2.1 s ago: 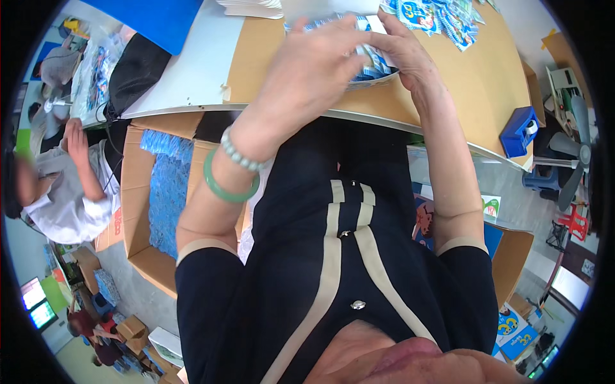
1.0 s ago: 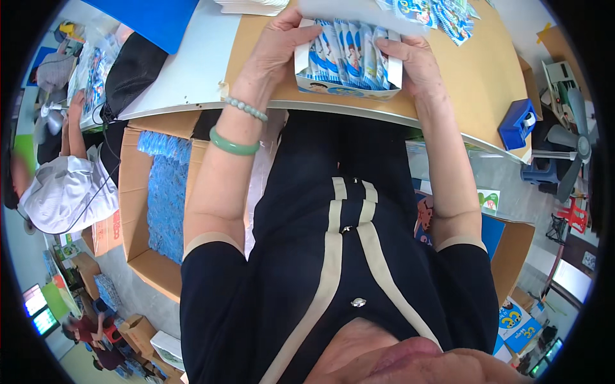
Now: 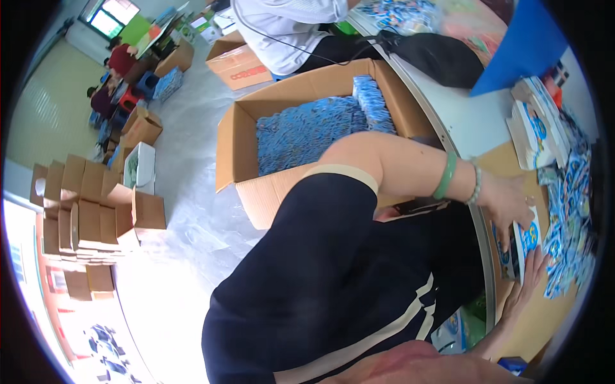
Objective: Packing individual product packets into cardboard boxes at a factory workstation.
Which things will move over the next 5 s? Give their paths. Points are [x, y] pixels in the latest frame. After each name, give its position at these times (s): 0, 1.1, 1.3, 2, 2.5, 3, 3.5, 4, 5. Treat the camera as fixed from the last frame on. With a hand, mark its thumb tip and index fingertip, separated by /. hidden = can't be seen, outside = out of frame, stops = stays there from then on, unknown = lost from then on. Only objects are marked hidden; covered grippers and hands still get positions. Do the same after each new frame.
small white and blue printed product box: [521, 242] [529, 243] [520, 233] [526, 219] [523, 224] [525, 234] [527, 229] stops
blue tape dispenser: [512, 365] [512, 365] [512, 365] [512, 365] [512, 365] [512, 365] [512, 365] [512, 365] [526, 354]
left hand: [506, 247]/[518, 228] [518, 242]/[521, 234] [510, 228]/[516, 227] [505, 224]/[528, 217] [508, 219]/[525, 217] [514, 232]/[528, 234] [507, 243]/[526, 232] [517, 242]/[536, 223] [519, 246]/[538, 224]
right hand: [519, 272]/[532, 250] [521, 265]/[531, 249] [514, 256]/[524, 240] [507, 242]/[527, 228] [508, 249]/[522, 235] [513, 261]/[528, 246] [513, 256]/[523, 245] [530, 323]/[537, 333] [517, 363]/[512, 370]

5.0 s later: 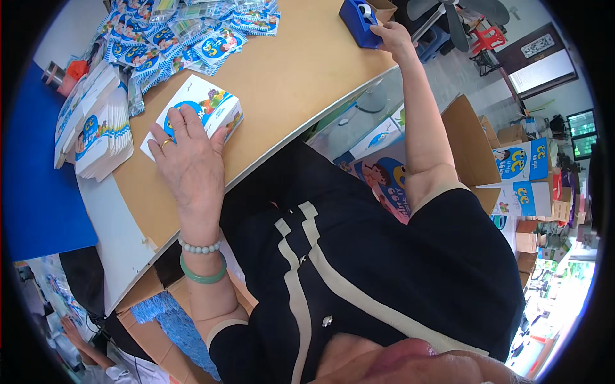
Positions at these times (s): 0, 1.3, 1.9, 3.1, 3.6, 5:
small white and blue printed product box: [195, 119] [193, 120] [203, 118] [186, 117] [195, 113] [204, 106]
piece of clear tape: hidden [379, 33] [386, 55] [214, 122] hidden hidden
left hand: [218, 127]/[183, 109] [217, 127]/[181, 109] [211, 139]/[184, 115] [213, 134]/[204, 126] [226, 130]/[226, 116] [211, 132]/[183, 124]
right hand: [371, 27]/[378, 27] [385, 25]/[384, 23] [377, 37]/[376, 40] [215, 113]/[216, 122] [235, 100]/[230, 104] [211, 101]/[185, 69]

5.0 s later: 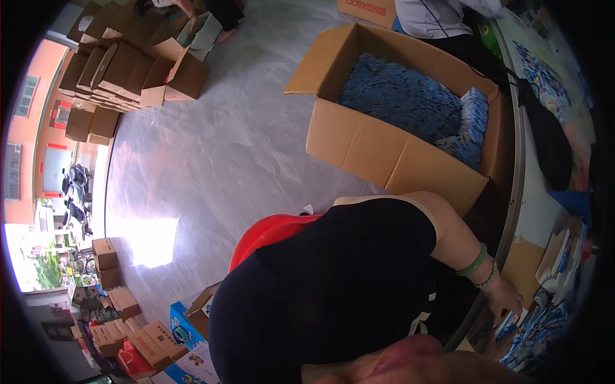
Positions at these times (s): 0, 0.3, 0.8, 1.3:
small white and blue printed product box: [500, 328] [503, 327] outside outside
left hand: [495, 328]/[511, 319] [497, 332]/[503, 327] [490, 324]/[494, 328] [490, 325]/[494, 325]
right hand: [495, 329]/[516, 331] [492, 334]/[515, 333] outside outside

